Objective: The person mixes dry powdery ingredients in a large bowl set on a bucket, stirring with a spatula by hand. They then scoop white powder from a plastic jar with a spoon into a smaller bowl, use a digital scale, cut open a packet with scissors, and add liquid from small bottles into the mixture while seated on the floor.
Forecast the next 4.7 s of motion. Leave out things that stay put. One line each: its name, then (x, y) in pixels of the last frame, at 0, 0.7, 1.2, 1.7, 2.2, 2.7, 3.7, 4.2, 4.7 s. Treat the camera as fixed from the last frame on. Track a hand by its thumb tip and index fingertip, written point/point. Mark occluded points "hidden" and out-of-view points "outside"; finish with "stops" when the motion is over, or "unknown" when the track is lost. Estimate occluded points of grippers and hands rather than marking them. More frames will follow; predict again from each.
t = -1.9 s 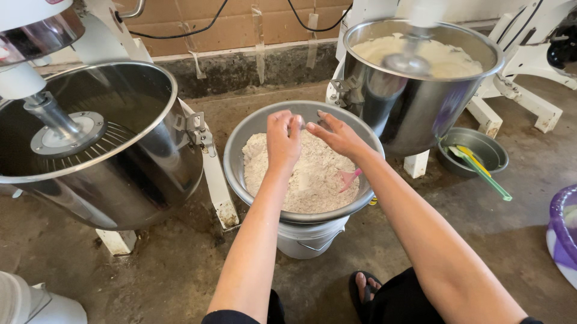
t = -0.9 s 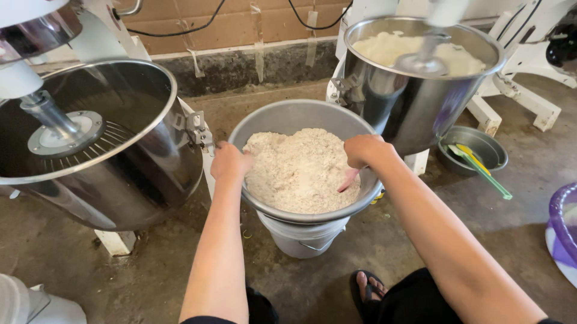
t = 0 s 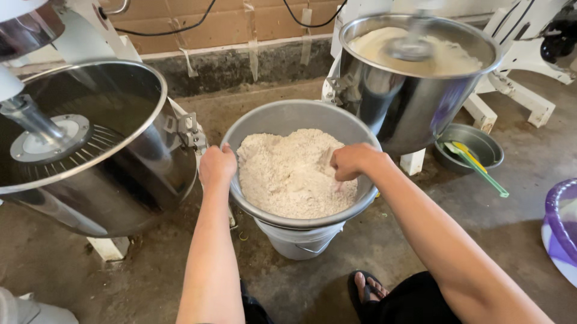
pink plastic scoop: (338, 183) (285, 163) (288, 168) (293, 175) stops
left hand: (226, 144)/(221, 154) (228, 143)/(224, 154) (232, 143)/(228, 154) (232, 130)/(200, 114) (38, 132)/outside (29, 140)/outside (247, 136)/(216, 133) (245, 139)/(212, 132) (246, 142)/(216, 135)
right hand: (344, 177)/(343, 175) (309, 154)/(311, 157) (294, 168)/(293, 168) (265, 168)/(265, 147) (149, 101)/(157, 75) (144, 102)/(152, 76) (316, 166)/(325, 145) (341, 146)/(359, 118) (343, 143)/(362, 115)

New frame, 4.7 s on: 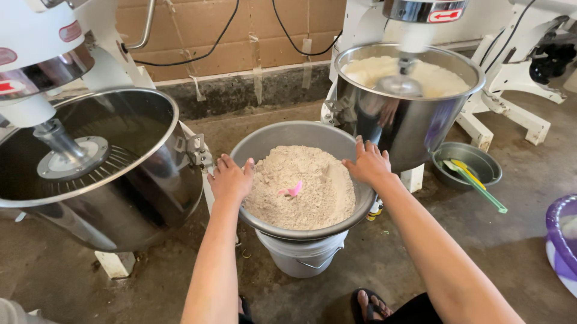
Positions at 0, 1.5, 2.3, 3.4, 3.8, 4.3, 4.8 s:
left hand: (250, 161)/(222, 155) (267, 167)/(243, 146) (266, 168)/(241, 149) (276, 151)/(248, 138) (272, 157)/(244, 143) (252, 159)/(224, 150) (254, 157)/(219, 152)
right hand: (342, 161)/(361, 135) (333, 172)/(340, 139) (329, 165)/(340, 138) (313, 152)/(327, 128) (329, 154)/(344, 132) (360, 161)/(339, 173) (344, 192)/(331, 207)

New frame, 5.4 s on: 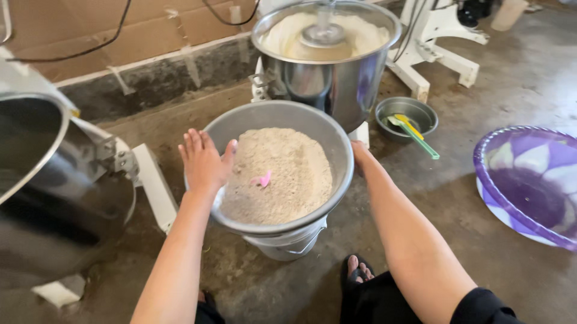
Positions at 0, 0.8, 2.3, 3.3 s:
small dark bottle with yellow label and white nozzle: hidden hidden (394, 114) (338, 89)
small bottle with red-yellow label and white cap: hidden hidden (414, 223) (365, 77)
left hand: (236, 142)/(201, 130) (293, 143)/(271, 111) (407, 121)/(389, 114) (360, 96)/(351, 89)
right hand: (337, 132)/(330, 146) (323, 188)/(334, 187) (408, 148)/(410, 135) (369, 68)/(378, 70)

